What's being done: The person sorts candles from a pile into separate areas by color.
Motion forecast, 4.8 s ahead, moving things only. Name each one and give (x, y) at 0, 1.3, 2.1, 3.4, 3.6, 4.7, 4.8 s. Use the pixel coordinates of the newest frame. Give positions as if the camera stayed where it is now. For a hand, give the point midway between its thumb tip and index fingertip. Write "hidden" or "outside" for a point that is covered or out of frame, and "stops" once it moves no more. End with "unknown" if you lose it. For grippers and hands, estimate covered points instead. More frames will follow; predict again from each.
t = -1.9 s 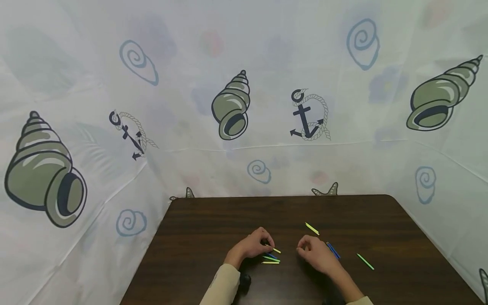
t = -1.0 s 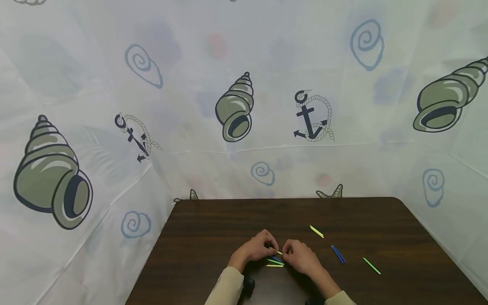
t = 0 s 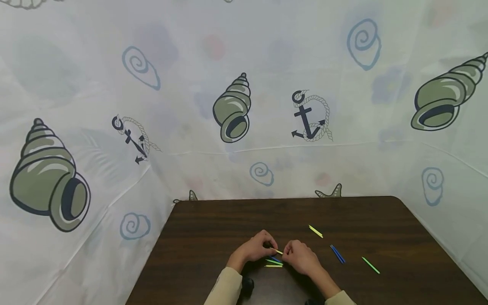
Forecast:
yellow candle: (278, 252) (299, 236) (316, 227) (316, 227) (316, 227) hidden hidden
right hand: (279, 256) (299, 241) (316, 231) (317, 231) (316, 230) (300, 231) (296, 234)

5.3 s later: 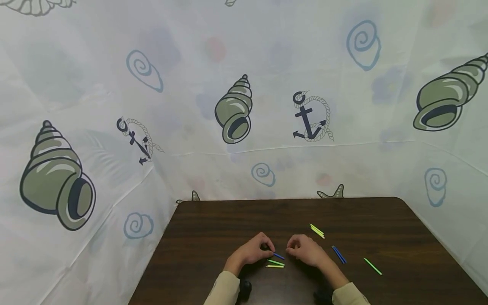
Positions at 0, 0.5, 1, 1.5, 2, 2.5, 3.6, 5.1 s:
blue candle: (278, 255) (277, 255) (278, 254) (278, 254) (279, 254) (288, 250) (336, 243) hidden
right hand: (281, 250) (276, 254) (275, 256) (276, 256) (278, 256) (288, 253) (334, 249) (326, 245)

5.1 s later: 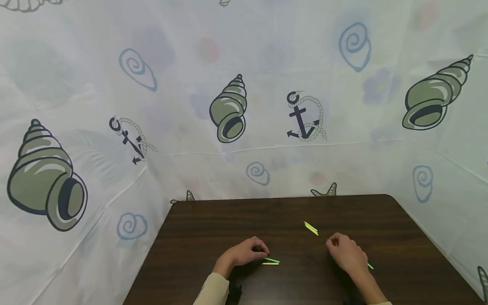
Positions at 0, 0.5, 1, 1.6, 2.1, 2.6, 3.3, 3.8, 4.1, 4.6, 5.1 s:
green candle: (271, 260) (271, 260) (272, 260) (272, 260) (272, 260) (272, 259) (276, 260) (287, 256) (297, 256) (316, 254) (331, 253)
right hand: (320, 242) (287, 251) (273, 255) (270, 261) (270, 262) (271, 263) (275, 263) (286, 261) (296, 261) (314, 260) (328, 258)

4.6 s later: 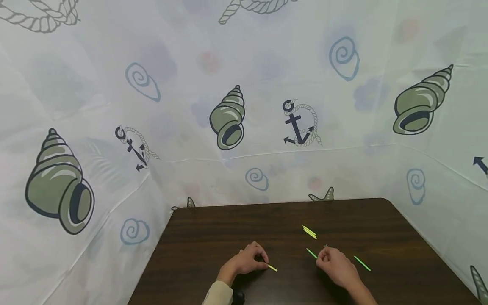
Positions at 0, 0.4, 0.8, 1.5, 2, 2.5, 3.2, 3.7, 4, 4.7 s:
green candle: (313, 255) (327, 254) (343, 253) (363, 257) (362, 259) stops
right hand: (312, 262) (325, 260) (341, 259) (363, 265) (363, 266) unknown

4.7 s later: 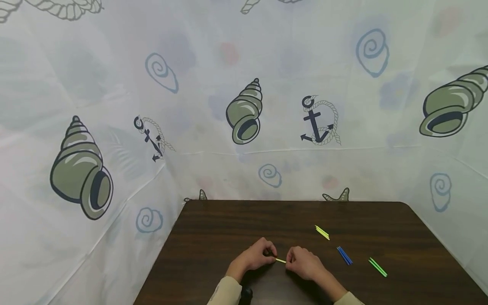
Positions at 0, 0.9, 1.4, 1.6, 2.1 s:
yellow candle: (281, 261) (313, 233) (326, 227) stops
right hand: (282, 264) (312, 236) (325, 233) stops

